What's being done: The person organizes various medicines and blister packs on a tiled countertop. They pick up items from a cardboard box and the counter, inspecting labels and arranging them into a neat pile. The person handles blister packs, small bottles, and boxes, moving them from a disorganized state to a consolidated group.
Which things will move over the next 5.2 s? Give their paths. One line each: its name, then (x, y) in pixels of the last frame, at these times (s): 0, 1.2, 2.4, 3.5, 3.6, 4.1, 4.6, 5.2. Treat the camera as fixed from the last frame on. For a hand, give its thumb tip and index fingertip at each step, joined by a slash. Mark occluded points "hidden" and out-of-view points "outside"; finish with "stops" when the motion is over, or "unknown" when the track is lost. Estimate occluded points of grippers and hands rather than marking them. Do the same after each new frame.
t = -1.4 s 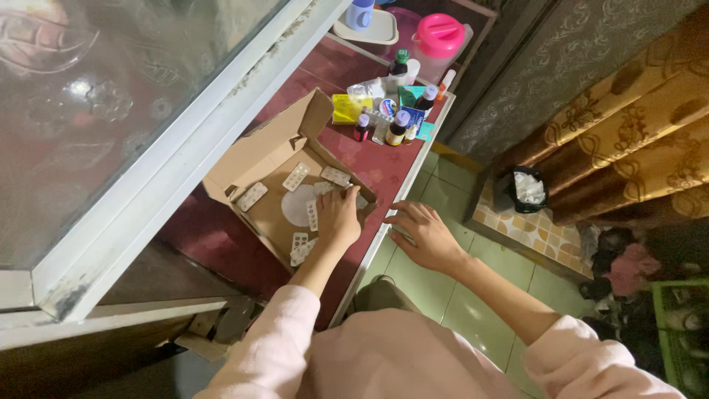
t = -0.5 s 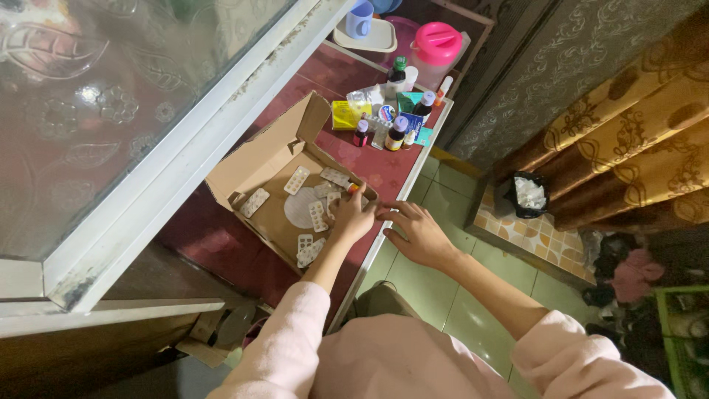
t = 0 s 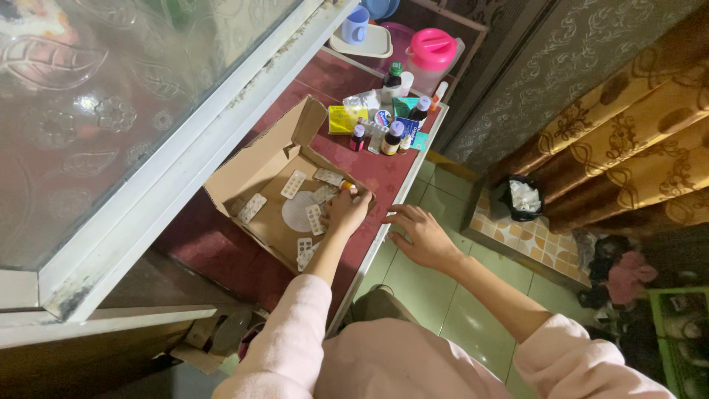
small red-capped bottle: (349, 188) (334, 197) (420, 158) hidden hidden (367, 142) stops
left hand: (371, 195)/(356, 192) (335, 209)/(323, 194) (404, 187)/(399, 162) (359, 165)/(357, 142) (358, 166)/(356, 145) (357, 166)/(353, 143) (371, 185)/(361, 151) (314, 234)/(304, 212)
right hand: (392, 237)/(386, 222) (348, 206)/(338, 185) (414, 173)/(422, 150) (367, 140)/(364, 135) (366, 140)/(364, 136) (374, 131)/(367, 120) (370, 158)/(364, 148) (365, 232)/(359, 218)

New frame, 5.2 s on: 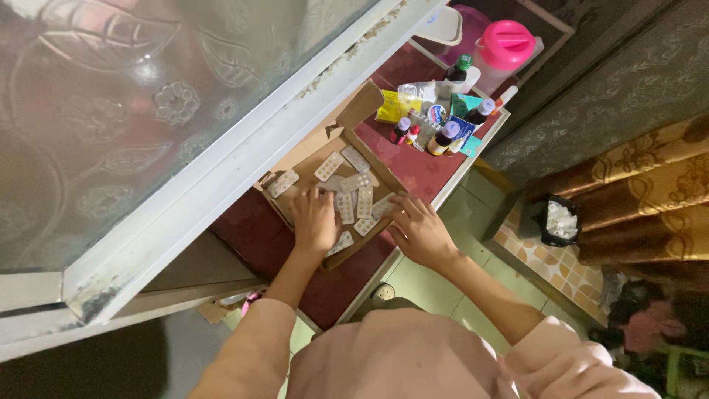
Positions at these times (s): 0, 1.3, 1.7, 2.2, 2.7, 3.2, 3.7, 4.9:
silver blister pack with dark pills: hidden (328, 223) (339, 217) (419, 183) (487, 145) (466, 90) (431, 97) (438, 96)
left hand: (335, 218)/(328, 194) (320, 228)/(322, 214) (333, 217)/(330, 200) (408, 195)/(411, 168) (470, 152)/(479, 126) (451, 139)/(451, 114) (435, 136)/(440, 113) (384, 219)/(366, 188)
right hand: (391, 231)/(387, 215) (370, 254)/(364, 236) (347, 231)/(347, 202) (423, 191)/(422, 171) (502, 159)/(504, 154) (482, 95)/(481, 87) (448, 108)/(442, 97) (395, 218)/(391, 206)

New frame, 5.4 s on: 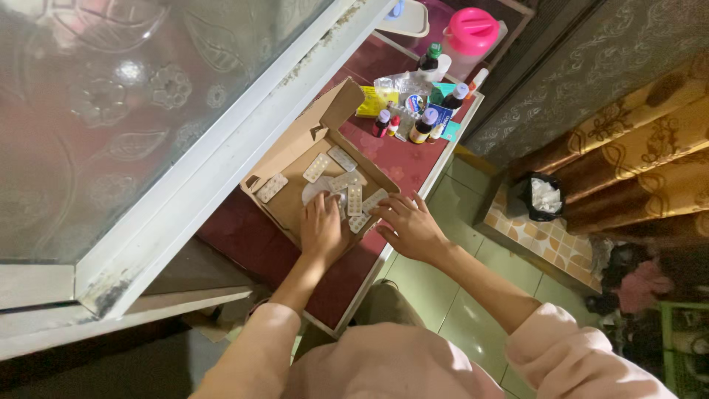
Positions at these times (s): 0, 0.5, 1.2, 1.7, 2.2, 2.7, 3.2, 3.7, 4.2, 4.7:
blister pack of beige tablets: (354, 199) (354, 199) (354, 202) (359, 192) (364, 182) (427, 136) (452, 83) (418, 78) (411, 88) (408, 95)
left hand: (342, 217)/(332, 195) (347, 222)/(338, 193) (366, 217)/(348, 195) (365, 216)/(357, 190) (345, 187)/(351, 172) (412, 144)/(418, 121) (434, 116)/(434, 78) (423, 115)/(421, 88) (421, 114)/(414, 94) (414, 126)/(412, 99)
right hand: (380, 230)/(373, 212) (362, 212)/(360, 182) (362, 208)/(357, 184) (360, 201)/(357, 184) (380, 179)/(371, 154) (439, 134)/(443, 124) (479, 88)/(472, 81) (431, 79)/(429, 73) (418, 89)/(418, 83) (413, 99)/(416, 91)

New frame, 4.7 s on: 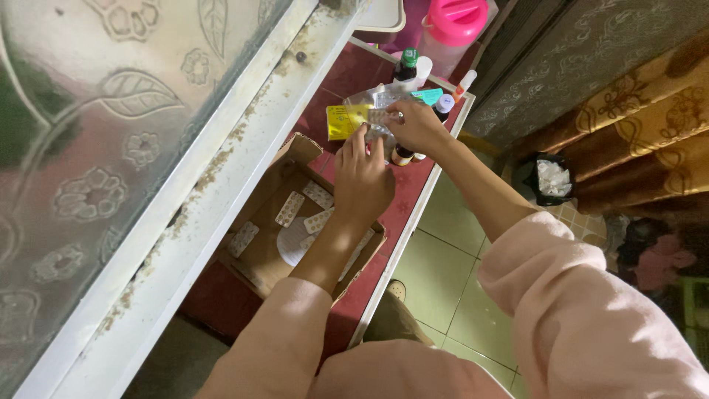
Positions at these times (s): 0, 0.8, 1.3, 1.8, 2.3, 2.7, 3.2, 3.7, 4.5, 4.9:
blister pack of beige tablets: (380, 116) (380, 131) (381, 143) (381, 143) (381, 143) (381, 143) hidden hidden hidden hidden
blister pack of round white tablets: (283, 350) (283, 350) (283, 350) (283, 350) (292, 341) (298, 305) (368, 210) (427, 123) (380, 103) (377, 109)
left hand: (384, 166)/(378, 137) (373, 171)/(373, 144) (293, 260)/(274, 237) (311, 294)/(293, 270) (305, 292)/(293, 280) (291, 275)/(292, 257) (347, 182)/(351, 157) (388, 134)/(397, 104) (376, 141)/(372, 124) (376, 142)/(382, 116)
right hand: (384, 122)/(388, 111) (389, 132)/(390, 112) (353, 274)/(341, 256) (345, 283)/(339, 270) (345, 283)/(340, 272) (347, 277)/(337, 260) (382, 168)/(372, 155) (429, 107)/(421, 93) (399, 105)/(391, 99) (390, 115)/(384, 108)

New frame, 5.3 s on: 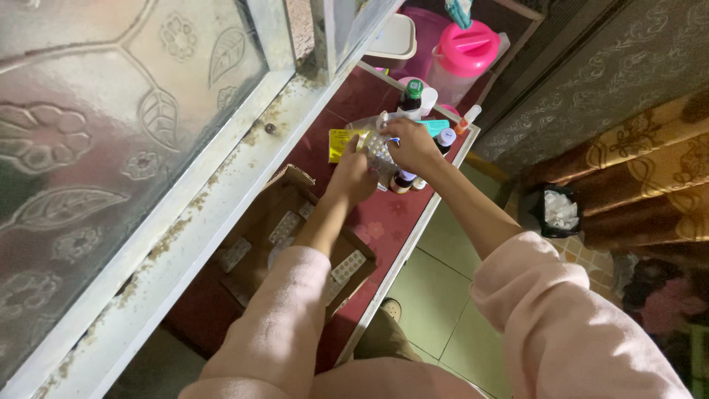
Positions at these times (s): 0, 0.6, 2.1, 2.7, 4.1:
blister pack of round white tablets: (377, 145) (384, 146) (378, 164) stops
white and silver blister pack: (235, 254) (235, 254) (251, 257) (322, 296) (417, 137)
left hand: (373, 168)/(370, 151) (379, 169)/(375, 137) (266, 267)/(253, 249) (328, 298)/(320, 281) (389, 187)/(393, 163)
right hand: (392, 144)/(381, 133) (400, 142)/(390, 127) (330, 305)/(320, 289) (328, 299)/(318, 267) (437, 135)/(435, 123)

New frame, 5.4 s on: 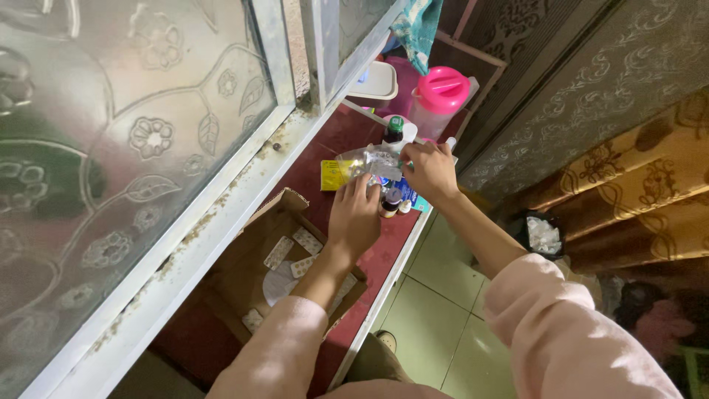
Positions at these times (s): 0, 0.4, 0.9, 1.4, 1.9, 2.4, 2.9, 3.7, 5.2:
white blister pack: (253, 320) (253, 320) (253, 320) (255, 320) (256, 320) (272, 317) (351, 322) (413, 265) (375, 164)
left hand: (378, 205)/(375, 187) (379, 211)/(382, 188) (332, 256)/(338, 229) (282, 295)/(279, 274) (277, 312)/(271, 274) (306, 311)/(283, 263) (354, 308)/(357, 254) (401, 273)/(407, 229) (363, 220)/(362, 194)
right hand: (405, 167)/(405, 160) (406, 163)/(405, 157) (371, 253)/(366, 235) (351, 326)/(345, 301) (353, 326)/(347, 302) (347, 329)/(340, 308) (362, 303)/(361, 282) (420, 254)/(418, 237) (399, 174)/(388, 172)

